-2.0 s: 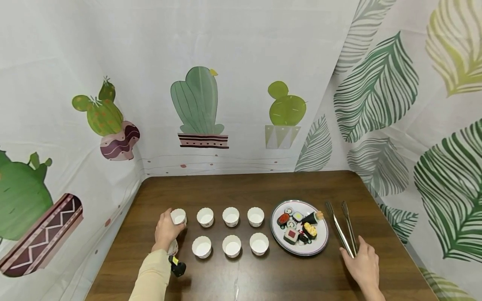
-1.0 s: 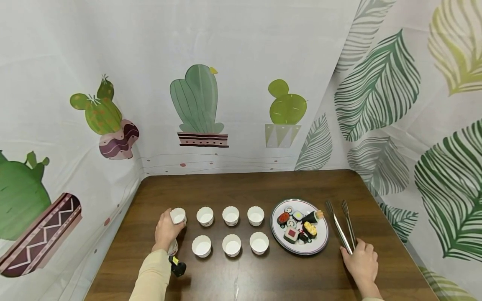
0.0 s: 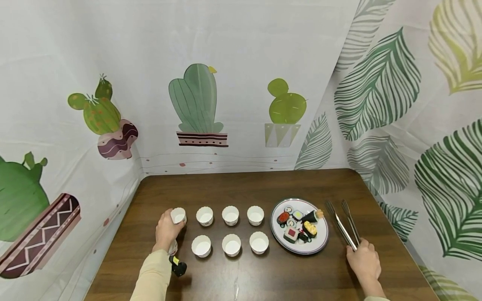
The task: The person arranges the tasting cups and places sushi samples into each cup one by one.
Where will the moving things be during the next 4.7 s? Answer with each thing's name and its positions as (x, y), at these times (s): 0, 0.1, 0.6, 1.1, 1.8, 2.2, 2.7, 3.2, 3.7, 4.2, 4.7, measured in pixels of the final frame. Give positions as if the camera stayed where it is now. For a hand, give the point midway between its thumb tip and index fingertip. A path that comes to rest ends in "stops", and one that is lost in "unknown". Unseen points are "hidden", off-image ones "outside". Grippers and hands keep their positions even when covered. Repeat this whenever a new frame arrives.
metal tongs: (346, 227) (346, 227) (347, 226) (349, 226) (350, 223) (345, 222) (340, 228) (337, 235) (336, 238) stops
right hand: (359, 245) (359, 245) (361, 244) (365, 242) (367, 237) (363, 236) (360, 242) (357, 250) (358, 254) (356, 254) (354, 253)

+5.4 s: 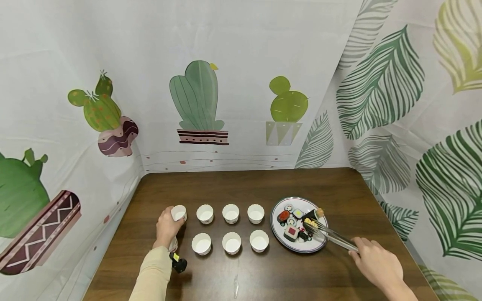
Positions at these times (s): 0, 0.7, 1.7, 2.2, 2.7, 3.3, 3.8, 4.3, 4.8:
metal tongs: (334, 236) (329, 228) (304, 210) (286, 205) (267, 197) (244, 196) (224, 200) (208, 202) (199, 205)
yellow-topped sushi piece: (310, 224) (306, 217) (282, 201) (265, 198) (246, 192) (223, 192) (205, 196) (190, 200) (180, 202)
right hand: (355, 251) (350, 240) (324, 217) (306, 211) (286, 203) (260, 200) (242, 203) (226, 205) (216, 208)

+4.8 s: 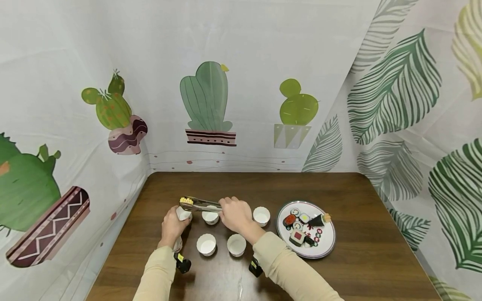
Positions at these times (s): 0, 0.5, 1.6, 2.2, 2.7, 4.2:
metal tongs: (205, 206) (203, 208) (202, 207) (205, 207) (210, 207) (278, 207)
yellow-topped sushi piece: (186, 201) (185, 205) (185, 213) stops
right hand: (222, 209) (221, 212) (218, 212) (222, 212) (227, 213) (295, 215)

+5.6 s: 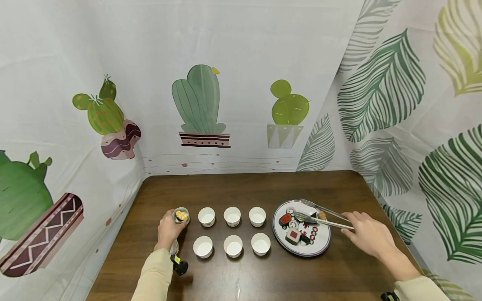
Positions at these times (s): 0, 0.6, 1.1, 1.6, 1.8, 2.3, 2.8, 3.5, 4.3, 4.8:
metal tongs: (325, 217) (335, 219) (335, 217) (336, 219) (337, 220) (339, 221) (341, 220) (338, 217) (334, 215) (328, 213)
cone-shaped sushi hand roll: (316, 217) (316, 217) (316, 217) (314, 219) (315, 219) (315, 219) (316, 217) (314, 213) (310, 211) (305, 209)
left hand: (180, 217) (180, 218) (180, 217) (180, 218) (180, 217) (179, 217) (179, 217) (180, 210) (204, 210) (208, 213)
right hand: (345, 223) (355, 224) (355, 220) (357, 222) (358, 223) (359, 225) (360, 224) (360, 220) (355, 218) (349, 217)

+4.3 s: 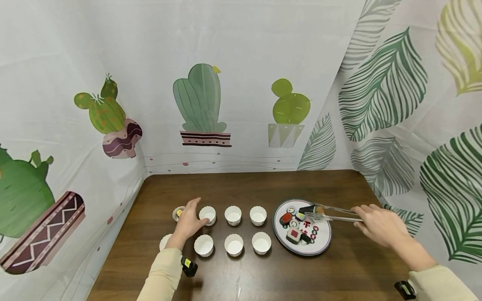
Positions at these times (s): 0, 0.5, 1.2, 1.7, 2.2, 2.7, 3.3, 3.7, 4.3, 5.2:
metal tongs: (335, 214) (329, 213) (322, 212) (311, 206) (297, 201) (284, 198) (269, 197) (253, 197) (240, 200) (227, 202)
cone-shaped sushi hand roll: (311, 210) (306, 209) (297, 208) (287, 205) (274, 200) (261, 198) (247, 198) (232, 201) (220, 206) (211, 209)
right hand: (356, 218) (350, 217) (341, 214) (330, 209) (316, 202) (301, 198) (285, 195) (268, 196) (255, 198) (242, 198)

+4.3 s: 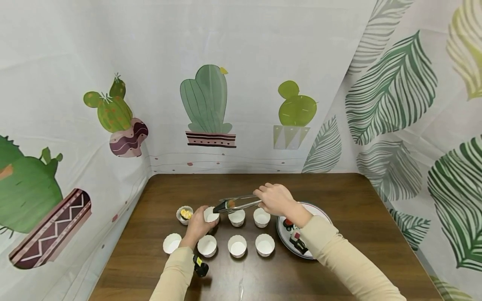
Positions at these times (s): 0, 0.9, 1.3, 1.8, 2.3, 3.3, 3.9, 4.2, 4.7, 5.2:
metal tongs: (244, 201) (232, 203) (227, 204) (225, 204) (225, 203) (228, 203) (227, 202) (230, 201) (238, 200) (251, 199)
cone-shaped sushi hand roll: (224, 207) (214, 210) (213, 210) (212, 212) (212, 212) stops
right hand: (259, 199) (247, 199) (242, 197) (241, 198) (243, 198) (244, 197) (244, 198) (246, 199) (253, 199) (266, 197)

